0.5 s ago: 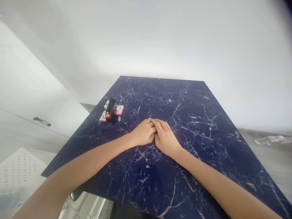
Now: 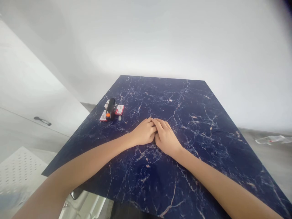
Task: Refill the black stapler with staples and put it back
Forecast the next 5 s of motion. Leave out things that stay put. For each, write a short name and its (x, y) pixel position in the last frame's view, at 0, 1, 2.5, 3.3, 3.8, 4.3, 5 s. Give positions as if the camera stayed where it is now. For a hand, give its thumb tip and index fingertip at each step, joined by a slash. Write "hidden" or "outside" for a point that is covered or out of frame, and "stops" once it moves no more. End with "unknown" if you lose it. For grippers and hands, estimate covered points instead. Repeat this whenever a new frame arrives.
black stapler with orange button: (110, 109) (112, 106) (141, 125) (139, 122) stops
silver strip of staples: (120, 118) (120, 118) (120, 118) (120, 118) (120, 118) (142, 138) (147, 132)
left hand: (156, 131)/(159, 131) (116, 113)/(114, 99) (137, 127)/(136, 120) (135, 124)/(134, 119) (133, 126)/(135, 125) (143, 140)/(144, 138) (142, 136)/(147, 127)
right hand: (159, 132)/(151, 119) (156, 131)/(150, 120) (155, 129)/(153, 128) (163, 127)/(158, 123) (163, 126)/(158, 121) (164, 127)/(157, 122) (149, 142)/(142, 138)

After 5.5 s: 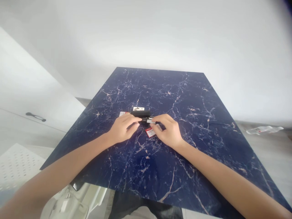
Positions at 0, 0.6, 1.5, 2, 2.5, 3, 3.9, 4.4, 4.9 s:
left hand: (138, 124)/(142, 121) (127, 113)/(132, 109) (130, 115)/(134, 111) (130, 115)/(134, 113) (131, 115)/(134, 113) (132, 118)/(136, 113) (134, 120)/(135, 111) stops
right hand: (153, 124)/(151, 123) (158, 119)/(154, 118) (158, 118)/(153, 117) (158, 119)/(153, 118) (159, 119)/(155, 118) (158, 122)/(153, 119) (158, 127)/(153, 114) (154, 128)/(150, 112) (155, 127)/(150, 111)

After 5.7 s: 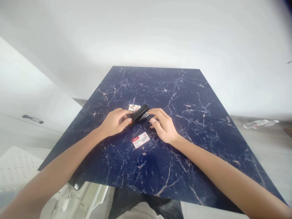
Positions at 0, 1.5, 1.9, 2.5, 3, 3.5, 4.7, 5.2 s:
black stapler with orange button: (139, 114) (144, 117) stops
red and white staple box: (141, 140) (134, 128) (137, 126) stops
red and white staple box: (118, 116) (118, 116) (118, 116) (118, 117) (129, 122) (137, 125) (136, 120) (136, 120)
left hand: (130, 119)/(132, 114) (136, 135)/(143, 124) (137, 133)/(141, 118) (121, 123)/(125, 109) (127, 129)/(132, 114) (137, 134)/(141, 118) (129, 115)/(133, 106) (132, 111)/(137, 106)
right hand: (152, 120)/(147, 115) (146, 126)/(147, 109) stops

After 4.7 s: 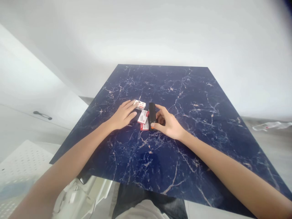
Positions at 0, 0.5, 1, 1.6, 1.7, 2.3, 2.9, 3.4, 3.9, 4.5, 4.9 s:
black stapler with orange button: (152, 116) (152, 116) (152, 115) (152, 115) (152, 115) (152, 115) (175, 112) (236, 107) (236, 110) stops
red and white staple box: (144, 126) (144, 126) (144, 126) (144, 128) (144, 129) (145, 129) (167, 127) (224, 120) stops
red and white staple box: (143, 117) (143, 117) (143, 117) (144, 122) (144, 122) (144, 122) (166, 119) (224, 114) stops
white staple box with picture: (140, 105) (142, 105) (144, 107) (144, 109) (144, 109) (144, 111) (166, 109) (224, 106) (218, 103) stops
left hand: (135, 113)/(139, 104) (138, 109)/(143, 104) (137, 113)/(145, 109) (145, 133)/(149, 110) (146, 134)/(148, 108) (142, 133)/(147, 107) (163, 130)/(168, 105) (221, 124)/(224, 99) (171, 115)/(176, 110) (160, 120)/(166, 120) (161, 120)/(165, 121)
right hand: (151, 125)/(154, 106) (151, 125)/(154, 106) (151, 125)/(154, 106) (152, 125)/(153, 106) (151, 125)/(153, 106) (152, 125)/(154, 107) (174, 120)/(177, 104) (233, 112)/(239, 104) (177, 108)/(174, 100) (161, 119)/(157, 110) (162, 119)/(158, 111)

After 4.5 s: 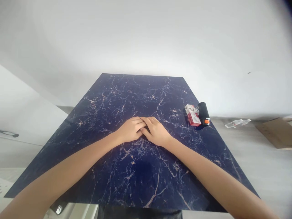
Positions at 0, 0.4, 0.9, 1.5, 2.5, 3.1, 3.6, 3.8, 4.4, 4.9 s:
black stapler with orange button: (203, 114) (203, 114) (203, 114) (203, 114) (145, 106) (104, 109) (105, 110) stops
red and white staple box: (194, 123) (194, 123) (194, 123) (194, 123) (139, 120) (97, 121) (95, 119) (95, 119) hidden hidden
red and white staple box: (195, 118) (195, 118) (195, 118) (195, 118) (139, 114) (97, 115) (96, 115) (96, 116) (95, 117) hidden
white staple box with picture: (190, 109) (190, 109) (190, 109) (190, 109) (138, 106) (96, 106) (98, 104) stops
left hand: (143, 128)/(148, 127) (143, 128)/(147, 129) (143, 128)/(147, 128) (141, 126)/(148, 126) (146, 143)/(151, 144) (120, 129)/(125, 127) (104, 121)/(103, 107) (103, 120)/(104, 109) (102, 118)/(105, 111) (102, 118)/(102, 116)
right hand: (142, 127)/(139, 119) (143, 127)/(139, 120) (143, 127)/(139, 118) (173, 117)/(170, 112) (140, 111)/(147, 107) (106, 101)/(109, 103) (113, 109)/(106, 102) (114, 109)/(108, 106) (114, 108)/(108, 105) (119, 101)/(113, 100)

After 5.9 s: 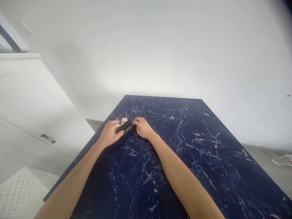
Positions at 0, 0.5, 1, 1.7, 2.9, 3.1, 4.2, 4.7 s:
black stapler with orange button: (125, 128) (125, 127) (126, 126) (126, 128) (126, 127) (127, 124) stops
red and white staple box: hidden hidden hidden (115, 125) (117, 122) (129, 128) (133, 133) (132, 133)
silver strip of staples: hidden hidden (139, 117) (134, 130) stops
left hand: (122, 131)/(120, 131) (122, 131)/(120, 131) (125, 130)/(123, 129) (115, 128)/(115, 124) (114, 123)/(115, 122) (125, 128)/(125, 130) (133, 133)/(136, 132) (133, 134)/(136, 132)
right hand: (139, 126)/(132, 124) (137, 125)/(132, 124) (140, 118)/(138, 116) (136, 126)/(135, 116) stops

